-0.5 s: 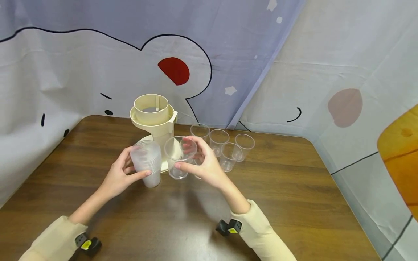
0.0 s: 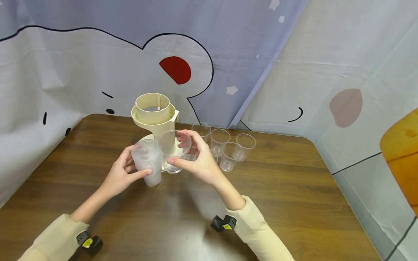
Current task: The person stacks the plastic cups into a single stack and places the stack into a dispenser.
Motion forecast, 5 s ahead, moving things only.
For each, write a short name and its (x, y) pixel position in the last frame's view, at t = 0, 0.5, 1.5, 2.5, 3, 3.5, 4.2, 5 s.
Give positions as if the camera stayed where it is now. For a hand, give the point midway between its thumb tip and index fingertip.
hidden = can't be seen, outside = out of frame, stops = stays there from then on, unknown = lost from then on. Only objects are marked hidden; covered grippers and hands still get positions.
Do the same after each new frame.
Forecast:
clear plastic cup: (174, 150) (172, 143) (163, 131) (150, 131) (148, 138) (149, 141) (148, 144) (147, 148)
right hand: (175, 146) (174, 138) (165, 128) (153, 127) (151, 132) (151, 135) (149, 138) (148, 143)

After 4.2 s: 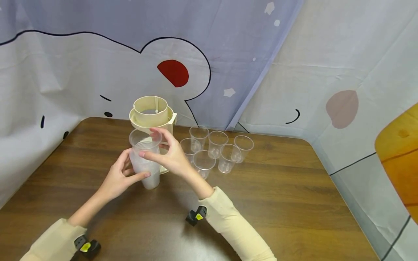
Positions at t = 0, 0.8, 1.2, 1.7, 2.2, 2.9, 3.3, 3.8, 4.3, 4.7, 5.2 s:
clear plastic cup: (146, 146) (145, 150) (145, 151) (145, 152) (145, 154) stops
right hand: (148, 140) (146, 145) (147, 146) (147, 148) (147, 148) (147, 149) (147, 149) (147, 149) (149, 148) (156, 146) (167, 144)

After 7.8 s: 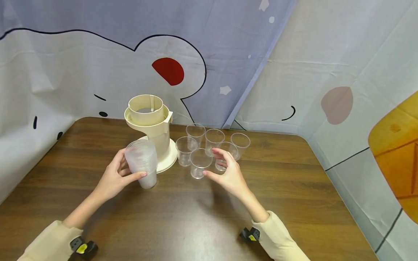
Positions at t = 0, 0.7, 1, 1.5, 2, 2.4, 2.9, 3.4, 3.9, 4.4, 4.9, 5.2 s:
clear plastic cup: (200, 163) (200, 163) (198, 164) (196, 166) (196, 166) (195, 166) (196, 166) (193, 167) (189, 161) (184, 153) (179, 147) (177, 143)
right hand: (208, 160) (204, 160) (203, 161) (200, 162) (198, 162) (197, 163) (197, 163) (195, 162) (191, 157) (186, 150) (180, 143) (179, 139)

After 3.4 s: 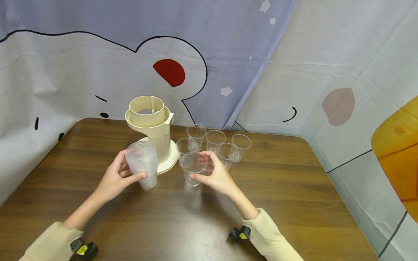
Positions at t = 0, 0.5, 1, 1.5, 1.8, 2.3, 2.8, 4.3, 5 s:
clear plastic cup: (193, 168) (190, 162) (184, 155) (179, 149) (178, 145) (168, 139) (158, 133) (140, 140) (140, 146)
right hand: (195, 164) (191, 159) (186, 151) (181, 144) (179, 140) (170, 134) (160, 129) (145, 138) (145, 140)

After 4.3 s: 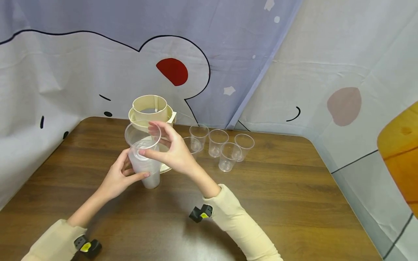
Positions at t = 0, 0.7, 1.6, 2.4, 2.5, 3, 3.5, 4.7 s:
clear plastic cup: (143, 139) (143, 145) (144, 149) (144, 152) (144, 153) stops
right hand: (148, 137) (148, 139) (148, 142) (148, 146) stops

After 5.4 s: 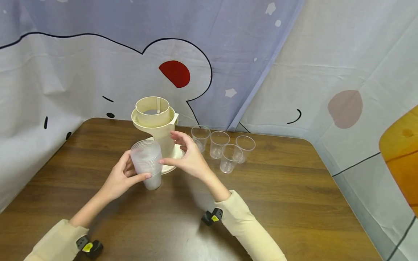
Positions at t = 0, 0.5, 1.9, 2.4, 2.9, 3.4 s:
right hand: (167, 146) (182, 142) (194, 146) (195, 148) stops

